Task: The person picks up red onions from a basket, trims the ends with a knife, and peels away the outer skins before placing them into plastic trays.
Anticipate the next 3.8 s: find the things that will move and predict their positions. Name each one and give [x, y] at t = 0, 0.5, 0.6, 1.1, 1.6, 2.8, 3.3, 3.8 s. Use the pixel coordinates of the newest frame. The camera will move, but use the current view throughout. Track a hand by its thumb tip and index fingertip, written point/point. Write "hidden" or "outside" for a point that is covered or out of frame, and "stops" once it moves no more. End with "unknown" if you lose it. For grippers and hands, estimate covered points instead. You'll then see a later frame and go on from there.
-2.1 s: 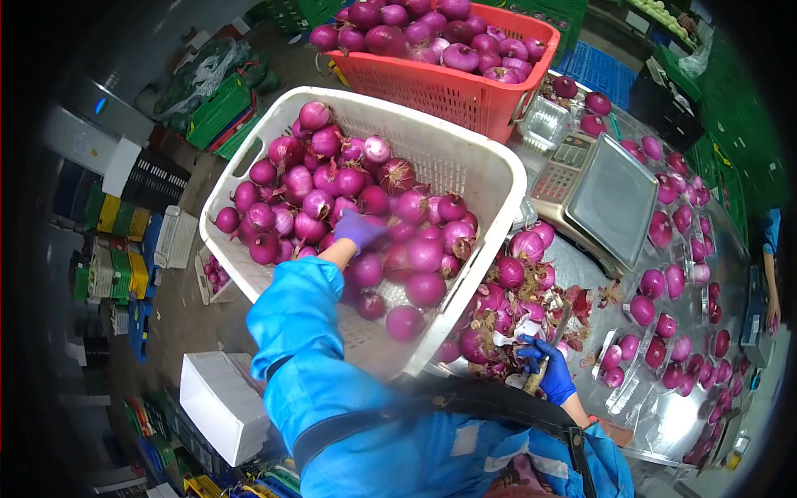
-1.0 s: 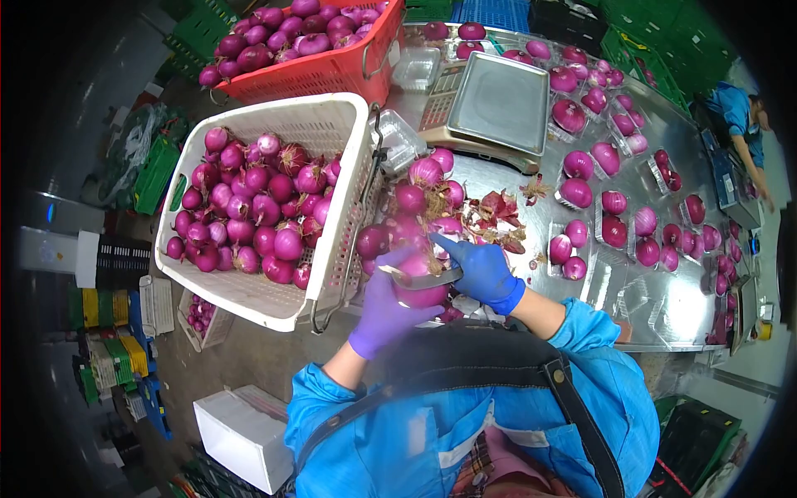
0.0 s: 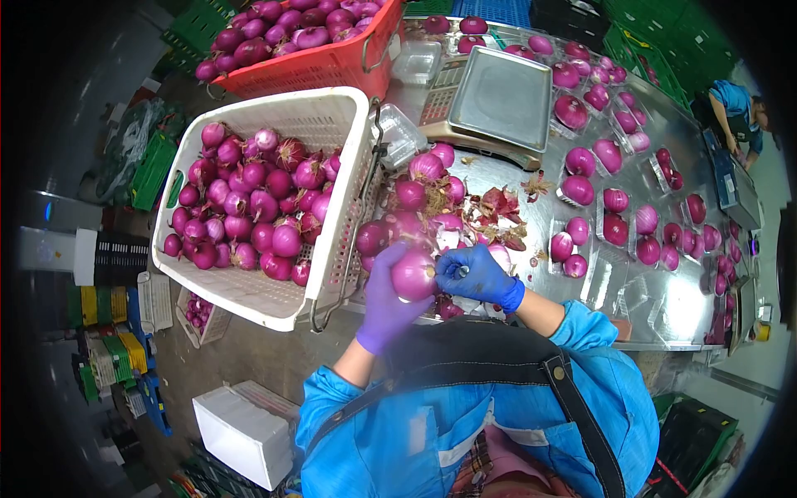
knife with wooden handle: [458, 271] [465, 249] [459, 255] [454, 247] hidden [505, 224] [457, 250] [450, 284]
red onion: [413, 275] [392, 259] [399, 256] [411, 272] [508, 257] [603, 276] stops
red onion: hidden hidden hidden hidden hidden hidden [355, 226] [433, 281]
left hand: [434, 292]/[402, 247] [358, 257]/[402, 243] [365, 262]/[399, 242] [429, 295]/[399, 247] [468, 276]/[487, 262] [298, 247]/[287, 228] [362, 255]/[351, 194] [444, 316]/[431, 252]
right hand: [439, 284]/[438, 273] [461, 256]/[451, 226] [456, 264]/[447, 234] [463, 267]/[450, 230] [509, 280]/[536, 222] [495, 242]/[502, 207] [461, 249]/[450, 219] [464, 277]/[438, 235]

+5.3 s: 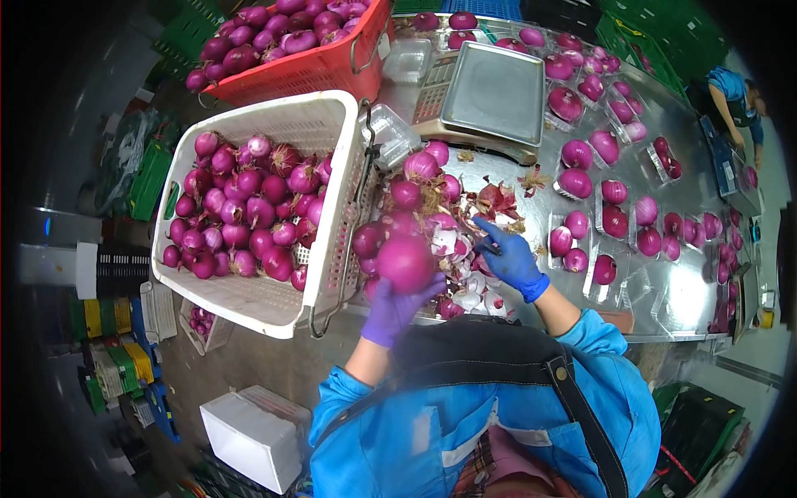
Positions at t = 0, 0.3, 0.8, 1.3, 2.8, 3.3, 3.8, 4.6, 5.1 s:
knife with wooden handle: [483, 245] [442, 269] [467, 275] [609, 278] [462, 251] [414, 256] [470, 258] [443, 276] [476, 242]
red onion: [406, 263] [412, 263] [419, 265] [598, 285] [606, 285] stops
red onion: hidden hidden hidden hidden hidden [372, 263] [392, 261] [417, 264] [402, 285]
left hand: [385, 279]/[416, 254] [417, 288]/[412, 253] [420, 283]/[426, 257] [479, 280]/[487, 263] [323, 216]/[311, 189] [388, 297]/[369, 232] [392, 282]/[393, 238] [427, 290]/[412, 251] [408, 304]/[388, 261]
right hand: [486, 246]/[478, 216] [457, 268]/[439, 231] [454, 289]/[455, 233] [589, 292]/[622, 267] [462, 249]/[456, 231] [428, 249]/[396, 221] [470, 264]/[457, 237] [459, 276]/[440, 233] [478, 246]/[474, 223]

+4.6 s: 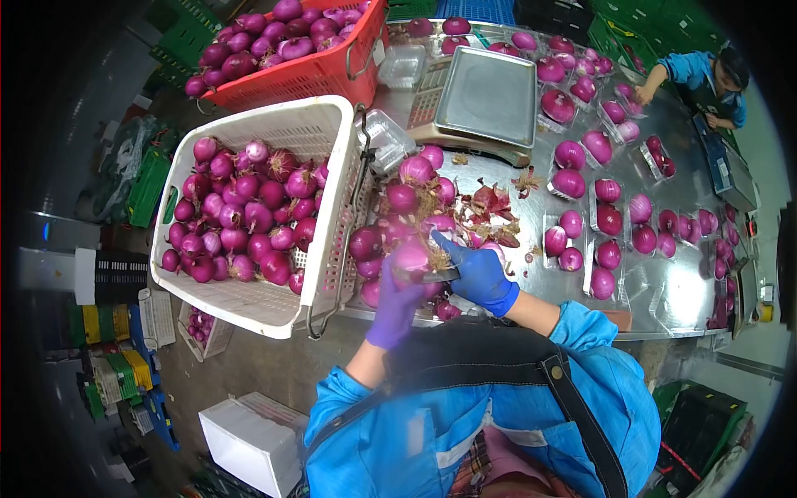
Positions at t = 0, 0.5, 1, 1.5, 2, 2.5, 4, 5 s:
knife with wooden handle: [438, 275] [471, 242] [593, 260] [658, 273] [598, 218] [526, 222] [426, 299] [454, 266]
red onion: [412, 263] [398, 284] [483, 254] [645, 277] stops
red onion: hidden hidden hidden hidden hidden hidden [425, 293] [406, 269]
left hand: [423, 289]/[407, 251] [404, 302]/[384, 261] [465, 260]/[493, 259] [476, 261]/[486, 256] [269, 235]/[262, 225] [305, 190]/[284, 172] [426, 324]/[428, 266] [394, 282]/[408, 253]
right hand: [454, 275]/[435, 233] [473, 246]/[469, 224] [488, 278]/[488, 235] [642, 272]/[661, 278] [591, 219]/[601, 204] [516, 232]/[515, 220] [454, 295]/[426, 253] [454, 267]/[442, 235]

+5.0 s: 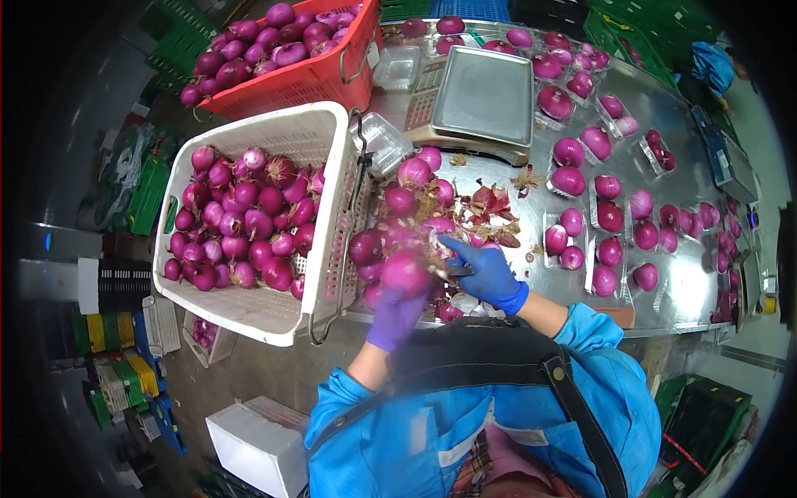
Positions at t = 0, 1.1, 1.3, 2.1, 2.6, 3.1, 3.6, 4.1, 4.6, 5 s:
knife with wooden handle: [453, 270] [664, 295] [654, 300] [648, 323] [657, 289] [465, 285] [467, 217] [488, 219] [417, 252] [440, 249]
red onion: [406, 274] [641, 285] [635, 291] [639, 281] stops
large red onion: hidden hidden hidden hidden hidden hidden hidden [276, 275] [339, 270] [400, 292]
left hand: [393, 288]/[407, 258] [512, 274]/[519, 266] [524, 280]/[528, 271] [513, 285]/[521, 279] [502, 285]/[510, 276] [451, 304]/[461, 266] [289, 265]/[280, 245] [282, 275]/[262, 249] [337, 298]/[324, 232] [413, 322]/[386, 262]
right hand: [453, 271]/[440, 239] [641, 279]/[659, 288] [640, 292]/[659, 303] [656, 318]/[661, 311] [651, 288]/[665, 290] [483, 293]/[462, 287] [450, 233]/[443, 230] [475, 228]/[469, 227] [436, 251]/[400, 211] [465, 265]/[438, 229]

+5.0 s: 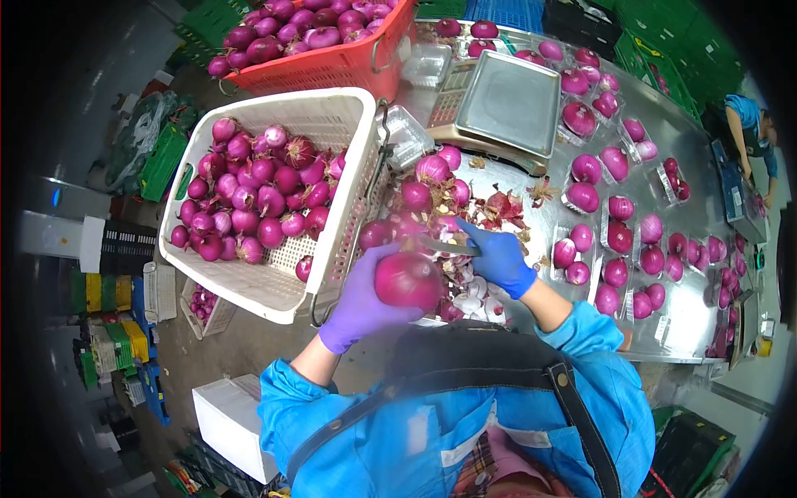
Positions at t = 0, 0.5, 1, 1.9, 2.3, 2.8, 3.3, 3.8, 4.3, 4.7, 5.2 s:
knife with wooden handle: [451, 247] [441, 281] [432, 282] [447, 294] [496, 265] [542, 167] [554, 134] [547, 129] [546, 105] [635, 221] [678, 331]
large red onion: [407, 283] [404, 268] [417, 280] [432, 286] [423, 287] [510, 154] [525, 123] [525, 119] [545, 118] [678, 274] [675, 329]
left hand: [417, 314]/[397, 251] [400, 290]/[396, 246] [434, 316]/[400, 245] [438, 324]/[422, 248] [430, 322]/[409, 253] [485, 186]/[493, 178] [465, 228]/[473, 222] [466, 235]/[475, 231] [471, 226]/[483, 224] [552, 264]/[551, 255] [579, 278]/[569, 240]
right hand: [474, 266]/[452, 226] [431, 292]/[424, 240] [450, 273]/[434, 230] [466, 284]/[446, 237] [500, 267]/[499, 245] [528, 155]/[518, 158] [536, 115]/[541, 121] [536, 144]/[562, 109] [530, 126]/[558, 108] [676, 274]/[686, 271] [666, 332]/[687, 330]

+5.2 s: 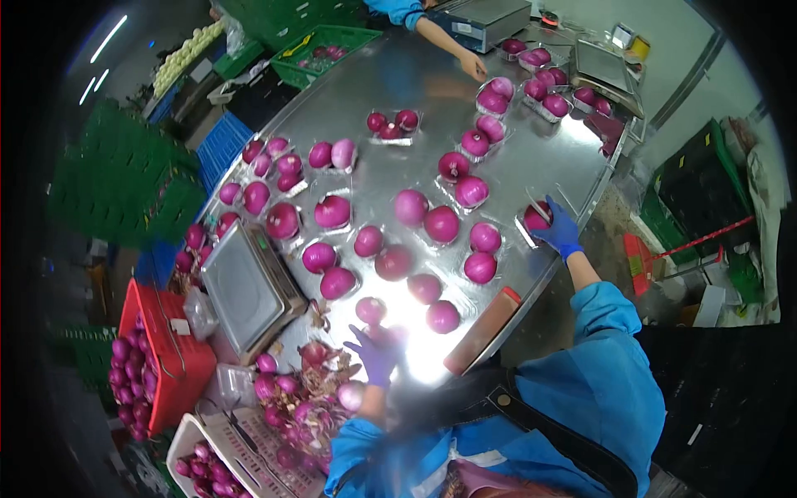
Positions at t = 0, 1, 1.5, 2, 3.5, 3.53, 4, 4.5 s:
knife with wooden handle: [543, 214] [493, 130] [456, 72] [538, 69] [530, 207] [526, 208] [479, 167] [470, 129]
red onion: [425, 288] [425, 288] hidden hidden [463, 150] [465, 148] [437, 118] [413, 87]
red onion: [442, 316] [442, 316] hidden hidden [457, 177] [456, 175] [424, 138] [412, 104]
red onion: [486, 238] [486, 238] [486, 238] [486, 238] [504, 174] [505, 173] [483, 133] [474, 95]
red onion: [479, 266] [479, 266] [479, 266] [479, 266] [504, 202] [503, 200] [468, 148] [458, 106]
large red onion: [538, 218] [491, 130] [460, 77] [456, 63] stops
clear plastic tray: [433, 303] [433, 303] hidden hidden [461, 167] [461, 165] [431, 131] [413, 98]
clear plastic tray: [482, 254] [482, 254] [482, 254] [482, 254] [504, 189] [504, 188] [476, 142] [467, 102]
clear plastic tray: [543, 218] [498, 123] [465, 74] [458, 64] stops
plastic tray of three onions: [377, 324] [400, 241] [398, 169] [402, 124] [393, 126] stops
plastic tray of two dark onions: [382, 253] [382, 253] [390, 140] [394, 97] stops
plastic tray of two onions: [545, 98] [545, 98] [545, 98] [542, 94] [488, 68] stops
left hand: [397, 336]/[360, 325] [427, 251]/[377, 243] [420, 173]/[376, 172] [415, 134]/[383, 135] [461, 172]/[448, 165] [458, 171]/[439, 162] [435, 140]/[384, 135] [420, 107]/[377, 107]
right hand: [533, 234]/[551, 197] [495, 151]/[491, 114] [461, 90]/[460, 63] [535, 74]/[545, 68] [509, 191]/[529, 172] [506, 190]/[528, 172] [467, 143]/[495, 133] [457, 110]/[480, 97]

